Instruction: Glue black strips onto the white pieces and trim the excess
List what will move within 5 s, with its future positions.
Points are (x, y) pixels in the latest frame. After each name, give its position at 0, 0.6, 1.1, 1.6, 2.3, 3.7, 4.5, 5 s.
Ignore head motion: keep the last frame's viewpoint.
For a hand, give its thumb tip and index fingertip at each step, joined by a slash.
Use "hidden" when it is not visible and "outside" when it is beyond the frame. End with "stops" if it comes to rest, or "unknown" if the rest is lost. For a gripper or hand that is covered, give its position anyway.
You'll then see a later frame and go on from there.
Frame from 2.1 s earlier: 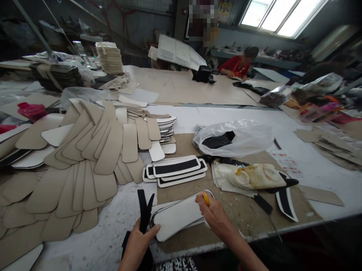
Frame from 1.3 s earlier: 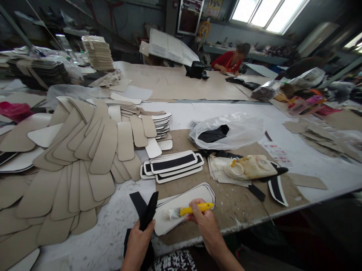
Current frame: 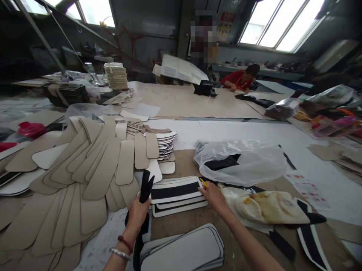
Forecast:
yellow-handled glue brush: (205, 185) (215, 192) (217, 197) (224, 201) (226, 200) (218, 200) stops
bundle of black strips: (145, 190) (131, 197) (129, 203) (125, 207) (128, 209) (126, 209) (127, 210) (125, 213)
white piece with black strip: (175, 190) (172, 197) (176, 206) (175, 212) (181, 211) (174, 211) (175, 212) (177, 213)
left hand: (152, 198)/(149, 197) (142, 201)/(141, 205) (142, 209)/(143, 208) (141, 213)/(143, 208) (142, 215)/(146, 208) (147, 216)/(143, 213) (143, 215)/(143, 205) (141, 219)/(144, 205)
right hand: (201, 188)/(204, 189) (203, 189)/(209, 194) (205, 196)/(207, 199) (211, 200)/(209, 201) (210, 198)/(208, 198) (208, 201)/(207, 201) (209, 201)/(211, 205) (208, 201)/(213, 206)

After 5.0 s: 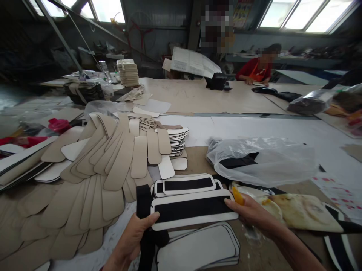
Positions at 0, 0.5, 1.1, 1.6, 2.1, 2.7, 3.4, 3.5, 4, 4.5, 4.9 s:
yellow-handled glue brush: (239, 199) (238, 194) (226, 185) (225, 184) (220, 183) (214, 182) (219, 183) (222, 185) (241, 246) outside outside
bundle of black strips: (144, 205) (148, 198) (152, 190) (155, 184) (153, 181) (157, 184) (159, 185) (155, 188) (140, 242) (145, 247) (151, 246)
white piece with black strip: (193, 209) (190, 203) (190, 197) (188, 190) (189, 188) stops
left hand: (159, 211)/(160, 199) (164, 205)/(164, 200) (168, 197)/(166, 193) (169, 190)/(169, 190) (164, 186)/(162, 195) (169, 190)/(163, 196) (162, 192)/(160, 192) (157, 194)/(155, 194) (150, 250)/(150, 261) (161, 265)/(156, 259) (158, 265)/(157, 262)
right hand: (226, 199)/(231, 206) (228, 188)/(231, 201) (217, 185)/(216, 187) (215, 184)/(214, 185) (213, 182)/(216, 187) (215, 184)/(217, 183) (217, 185)/(220, 185) (221, 185)/(224, 188) (246, 236)/(238, 239) (202, 267)/(199, 270) (199, 266)/(201, 268)

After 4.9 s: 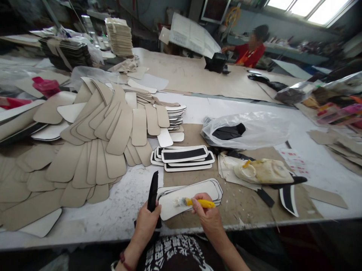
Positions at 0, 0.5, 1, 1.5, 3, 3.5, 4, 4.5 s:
yellow-handled glue brush: (195, 202) (223, 198) (203, 218) (184, 226) (186, 203) (228, 214) (229, 197) (218, 191)
bundle of black strips: (153, 194) (152, 194) (152, 195) (152, 195) (145, 212) (140, 213) (151, 199) (153, 201)
black strip: hidden hidden hidden hidden (166, 213) (186, 213) (193, 201) (191, 196)
left hand: (160, 205)/(158, 205) (161, 203)/(158, 204) (161, 204)/(158, 205) (161, 203)/(159, 208) (156, 225)/(157, 239) (159, 219)/(154, 232) (168, 204)/(162, 210) (168, 202)/(163, 206)
right hand: (194, 198)/(194, 201) (219, 195)/(216, 194) (203, 215)/(199, 215) (185, 226)/(181, 229) (172, 203)/(176, 206) (213, 204)/(217, 211) (218, 192)/(221, 198) (210, 189)/(216, 193)

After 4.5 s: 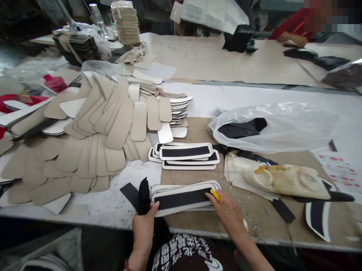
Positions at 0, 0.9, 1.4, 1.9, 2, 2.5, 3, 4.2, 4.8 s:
yellow-handled glue brush: (217, 196) (215, 196) (216, 195) (226, 196) (223, 197) (224, 199) (222, 209) (232, 203) (229, 196)
bundle of black strips: (143, 199) (142, 201) (144, 198) (142, 201) (142, 200) (137, 200) (125, 195) (131, 187) (132, 185)
white rounded piece: (184, 199) (184, 199) (184, 199) (183, 199) (182, 199) (178, 201) (172, 205) (181, 198) (178, 194)
black strip: (184, 199) (182, 199) (182, 199) (183, 199) (182, 199) (178, 201) (172, 205) (181, 198) (178, 194)
left hand: (158, 202)/(154, 205) (158, 204)/(153, 205) (159, 203)/(154, 205) (157, 202)/(152, 206) (158, 202)/(152, 204) (152, 205)/(148, 204) (142, 204)/(143, 197) (139, 192)/(145, 186) (152, 195)/(147, 189)
right hand: (207, 193)/(214, 198) (208, 193)/(213, 198) (208, 191)/(213, 198) (220, 192)/(220, 193) (219, 194)/(218, 193) (216, 194)/(217, 199) (207, 199)/(211, 206) (213, 193)/(221, 202) (211, 188)/(212, 192)

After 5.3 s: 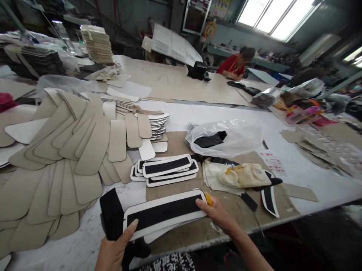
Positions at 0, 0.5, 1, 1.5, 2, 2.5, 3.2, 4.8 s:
yellow-handled glue brush: (210, 202) (211, 202) (213, 204) (214, 211) (206, 190) (180, 170) (185, 163) (258, 183)
bundle of black strips: (113, 216) (113, 215) (117, 214) (120, 212) (124, 188) (132, 167) (130, 166) (132, 220)
white rounded piece: (166, 213) (167, 216) (169, 216) (172, 213) (168, 186) (164, 169) stops
black strip: (166, 213) (167, 216) (169, 217) (172, 213) (168, 186) (163, 169) (163, 167) (166, 167)
left hand: (139, 221)/(130, 211) (137, 218)/(131, 207) (135, 219)/(137, 215) (134, 217)/(141, 214) (139, 194)/(137, 203) (146, 172)/(145, 181) (145, 169)/(144, 180) (145, 227)/(140, 245)
right hand: (197, 200)/(197, 204) (198, 199)/(198, 204) (201, 198)/(199, 200) (201, 200)/(206, 208) (197, 173)/(202, 184) (178, 169)/(178, 169) (187, 163)/(187, 165) (258, 178)/(254, 180)

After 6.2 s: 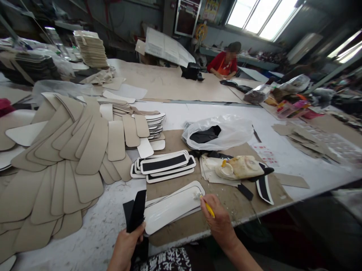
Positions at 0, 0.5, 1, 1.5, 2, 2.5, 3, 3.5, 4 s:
yellow-handled glue brush: (205, 205) (217, 205) (191, 209) (177, 226) (171, 208) (164, 214) (200, 214) (203, 201) (199, 199)
bundle of black strips: (136, 214) (139, 211) (137, 210) (135, 212) (114, 220) (120, 227) (119, 237) (133, 212) (133, 211)
black strip: hidden hidden hidden hidden hidden (138, 223) (163, 223) (172, 207) (172, 204)
left hand: (146, 220)/(141, 238) (148, 217)/(142, 237) (148, 215)/(144, 229) (146, 220)/(143, 222) (128, 229)/(138, 238) (136, 237)/(143, 245) (134, 244)/(135, 258) (146, 216)/(142, 230) (149, 214)/(144, 218)
right hand: (203, 203)/(199, 202) (214, 204)/(209, 199) (192, 207)/(189, 212) (178, 221)/(175, 226) (159, 209)/(161, 217) (147, 216)/(149, 222) (187, 202)/(192, 206) (195, 199)/(197, 198) (195, 196)/(196, 198)

